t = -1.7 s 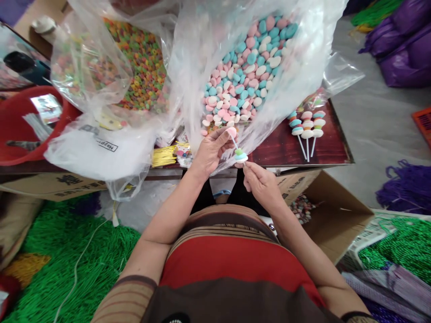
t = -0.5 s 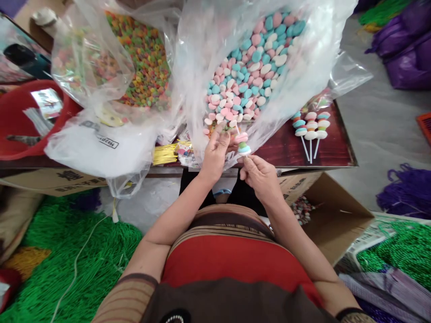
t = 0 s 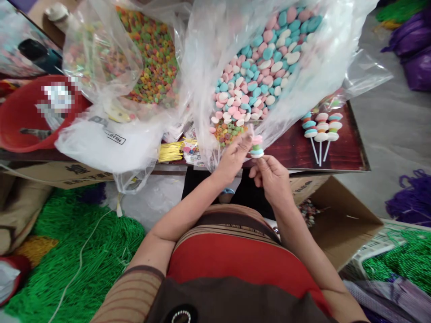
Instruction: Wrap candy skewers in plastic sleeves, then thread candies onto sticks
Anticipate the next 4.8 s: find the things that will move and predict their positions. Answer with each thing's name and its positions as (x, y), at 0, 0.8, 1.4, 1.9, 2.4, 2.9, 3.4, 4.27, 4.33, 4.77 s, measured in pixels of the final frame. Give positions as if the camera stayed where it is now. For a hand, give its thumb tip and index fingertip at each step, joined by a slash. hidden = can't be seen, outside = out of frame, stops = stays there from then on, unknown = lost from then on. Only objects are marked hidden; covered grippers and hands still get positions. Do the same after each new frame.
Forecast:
candy skewer with blue and pink marshmallows: (257, 150) (259, 150) (241, 151) (243, 152) (245, 151) (243, 152) (267, 121) (260, 102) (257, 106) (255, 109)
pink marshmallow: (257, 140) (257, 141) (238, 142) (240, 143) (242, 142) (244, 144) (268, 110) (262, 91) (259, 95) (256, 98)
dark gummy ring: hidden hidden (230, 124) (232, 128) (233, 132) (241, 139) (268, 103) (263, 83) (260, 87) (258, 89)
left hand: (249, 135)/(254, 135) (223, 134)/(220, 130) (228, 123)/(234, 123) (234, 127)/(234, 123) (228, 124)/(230, 123) (242, 133)/(244, 138) (230, 102)/(230, 94) (230, 120)/(225, 122) (232, 120)/(228, 123) (243, 120)/(233, 124)
right hand: (257, 155)/(254, 163) (259, 156)/(255, 163) (242, 159)/(239, 162) (246, 159)/(242, 164) (247, 158)/(243, 163) (243, 158)/(240, 165) (255, 128)/(253, 135) (243, 113)/(245, 117) (241, 116)/(244, 119) (243, 121)/(243, 124)

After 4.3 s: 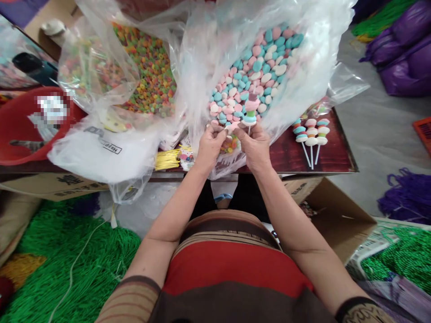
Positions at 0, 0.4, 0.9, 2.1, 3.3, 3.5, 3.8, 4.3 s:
candy skewer with blue and pink marshmallows: (251, 115) (248, 118) (253, 127) (244, 157) (298, 142) (302, 133) (295, 137) (297, 139)
pink marshmallow: (252, 105) (249, 108) (253, 118) (242, 152) (298, 138) (301, 130) (294, 136) (295, 136)
dark gummy ring: (253, 98) (250, 100) (253, 110) (240, 146) hidden hidden hidden hidden
pink and white marshmallow: (230, 128) (233, 130) (228, 132) (236, 135) (297, 128) (298, 123) (290, 129) (291, 128)
left hand: (227, 128)/(223, 131) (238, 128)/(228, 132) (230, 130)/(229, 129) (237, 138)/(236, 133) (218, 128)/(218, 122) (220, 132)/(222, 130) (221, 140)/(225, 137) (245, 157)/(243, 145)
right hand: (235, 124)/(238, 127) (238, 129)/(238, 132) (247, 140)/(239, 146) (248, 168)/(241, 175) (293, 160)/(284, 158) (304, 152)/(297, 155) (301, 142)/(300, 132) (261, 126)/(258, 123)

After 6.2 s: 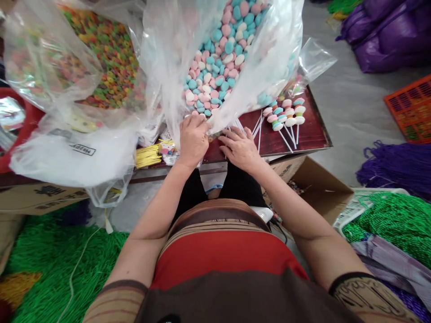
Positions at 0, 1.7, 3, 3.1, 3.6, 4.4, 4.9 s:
clear bag of pastel marshmallows: (224, 58) (216, 62) (225, 67) (225, 67) (227, 63) stops
bundle of white sticks: (248, 128) hidden (254, 106) (254, 104) (252, 108) (249, 113) (249, 113)
white skewer stick: hidden hidden hidden hidden hidden (251, 122) (224, 145)
left hand: (207, 129)/(210, 128) (213, 131)/(218, 119) (211, 147)/(212, 145) (205, 149)/(204, 149) (203, 152)/(201, 153) (224, 135)/(228, 135) (224, 125)/(224, 111)

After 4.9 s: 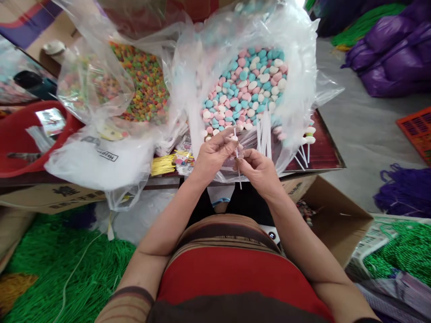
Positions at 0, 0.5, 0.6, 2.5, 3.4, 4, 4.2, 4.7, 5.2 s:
white skewer stick: (238, 160) (262, 151) (259, 140) hidden (243, 161) (248, 168) (245, 159) (254, 152) (248, 156)
pink and white marshmallow: hidden hidden hidden (227, 140) (234, 147) (242, 156) (251, 164) (255, 157) (250, 160)
left hand: (240, 142)/(240, 129) (225, 136)/(230, 134) (225, 137)/(229, 137) (228, 139)/(229, 142) (236, 147)/(233, 148) (241, 160)/(245, 159) (245, 167)/(251, 165) unknown
right hand: (233, 158)/(239, 161) (252, 141)/(251, 145) (252, 137)/(252, 139) unknown

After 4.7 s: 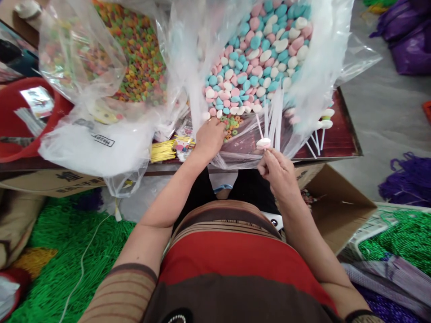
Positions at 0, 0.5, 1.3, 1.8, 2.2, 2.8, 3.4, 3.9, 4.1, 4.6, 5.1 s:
white skewer stick: (262, 137) (255, 141) (235, 144) (240, 137) (244, 138) (239, 147) (251, 136) (253, 130) (254, 115) (251, 111) (251, 116)
pink and white marshmallow: (263, 144) (257, 147) (237, 149) (242, 142) (246, 144) (241, 151) (251, 144) (254, 137) (254, 121) (251, 116) (251, 122)
green gummy ring: hidden hidden (222, 128) (222, 126) (244, 136) (238, 144) (251, 139) (253, 132) (255, 115) (251, 110) (251, 115)
orange gummy ring: hidden hidden hidden hidden hidden (228, 130) (251, 136) (253, 129) (255, 112) (251, 108) (251, 112)
pink and white marshmallow: hidden hidden hidden hidden hidden hidden hidden (211, 116) (222, 119) (238, 133) (236, 134)
right hand: (264, 149)/(256, 158) (258, 153)/(251, 159) (240, 156)/(234, 164) (241, 148)/(235, 153) (245, 150)/(241, 156) (242, 156)/(236, 163) (247, 150)/(245, 158) (251, 142)/(247, 150) (244, 126)/(244, 136) (240, 124)/(242, 131) (233, 134)/(236, 128)

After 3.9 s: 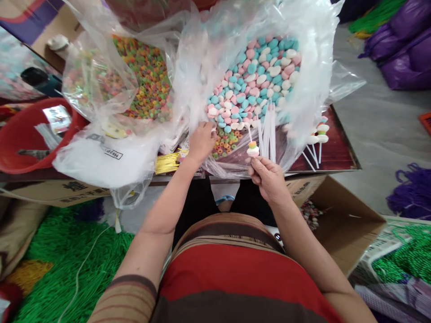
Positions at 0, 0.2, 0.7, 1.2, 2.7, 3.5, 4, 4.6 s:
white skewer stick: (253, 145) (252, 132) (250, 129) (250, 133) (238, 160) (243, 164) (262, 150) (266, 148)
pink and white marshmallow: (253, 152) (253, 137) (250, 133) (250, 137) (242, 167) (244, 169) (264, 155) (267, 154)
green gummy ring: (253, 147) (253, 132) (250, 128) (250, 132) (239, 161) (242, 164) (263, 150) (266, 148)
orange gummy ring: (253, 144) (253, 129) (249, 125) (250, 129) (238, 159) (241, 161) (262, 148) (266, 145)
pink and white marshmallow: (213, 131) (223, 134) (238, 147) (236, 148) (226, 141) (241, 154) (261, 143) (265, 140)
left hand: (213, 133)/(218, 128) (223, 134)/(223, 130) (237, 147)/(233, 146) (234, 140)/(234, 149) (226, 137)/(228, 136) (239, 152)/(243, 147) (235, 145)/(242, 139) (227, 137)/(226, 138)
right hand: (250, 156)/(247, 163) (244, 142)/(244, 150) (240, 141)/(242, 146) (233, 149)/(236, 143) (245, 175)/(236, 177) (249, 175)/(240, 181) (260, 159)/(256, 167) (265, 157)/(259, 163)

